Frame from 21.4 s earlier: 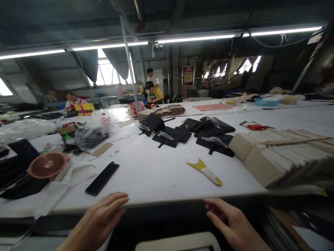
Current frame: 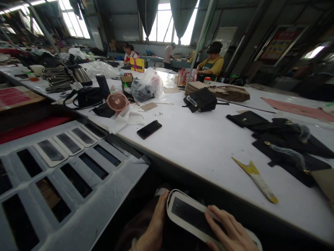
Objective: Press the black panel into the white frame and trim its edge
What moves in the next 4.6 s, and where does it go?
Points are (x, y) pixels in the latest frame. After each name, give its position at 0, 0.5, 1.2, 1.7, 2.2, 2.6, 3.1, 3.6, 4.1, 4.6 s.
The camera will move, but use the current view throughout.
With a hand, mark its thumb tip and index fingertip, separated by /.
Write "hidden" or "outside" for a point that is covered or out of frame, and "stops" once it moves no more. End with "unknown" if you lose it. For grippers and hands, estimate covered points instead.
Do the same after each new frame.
white-edged oblong panel with dark centre: (209, 227) (211, 226) (212, 223) (214, 226) (215, 227) (217, 226) stops
black bag body with handle: (185, 241) (184, 238) (177, 237) (177, 236) (176, 235) (177, 232) (177, 231) (179, 230) (183, 237) (184, 236)
right hand: (212, 235)/(205, 212) (204, 233)/(202, 214) (189, 216)/(182, 197) (183, 213)/(179, 194) (184, 214)/(181, 194) (185, 213)/(181, 194) (185, 213)/(180, 194) (185, 215)/(182, 195) (189, 212)/(182, 195) (190, 216)/(182, 195)

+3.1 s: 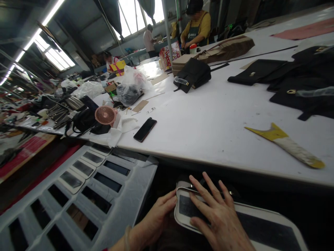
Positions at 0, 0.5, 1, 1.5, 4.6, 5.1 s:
white-edged oblong panel with dark centre: (236, 223) (235, 223) (238, 224) (238, 222) (227, 220) (223, 219)
black bag body with handle: (188, 238) (189, 238) (195, 245) (198, 241) (230, 194) (224, 193)
left hand: (179, 199)/(187, 187) (180, 199)/(184, 188) (182, 196)/(186, 184) (179, 196)/(183, 184) outside outside

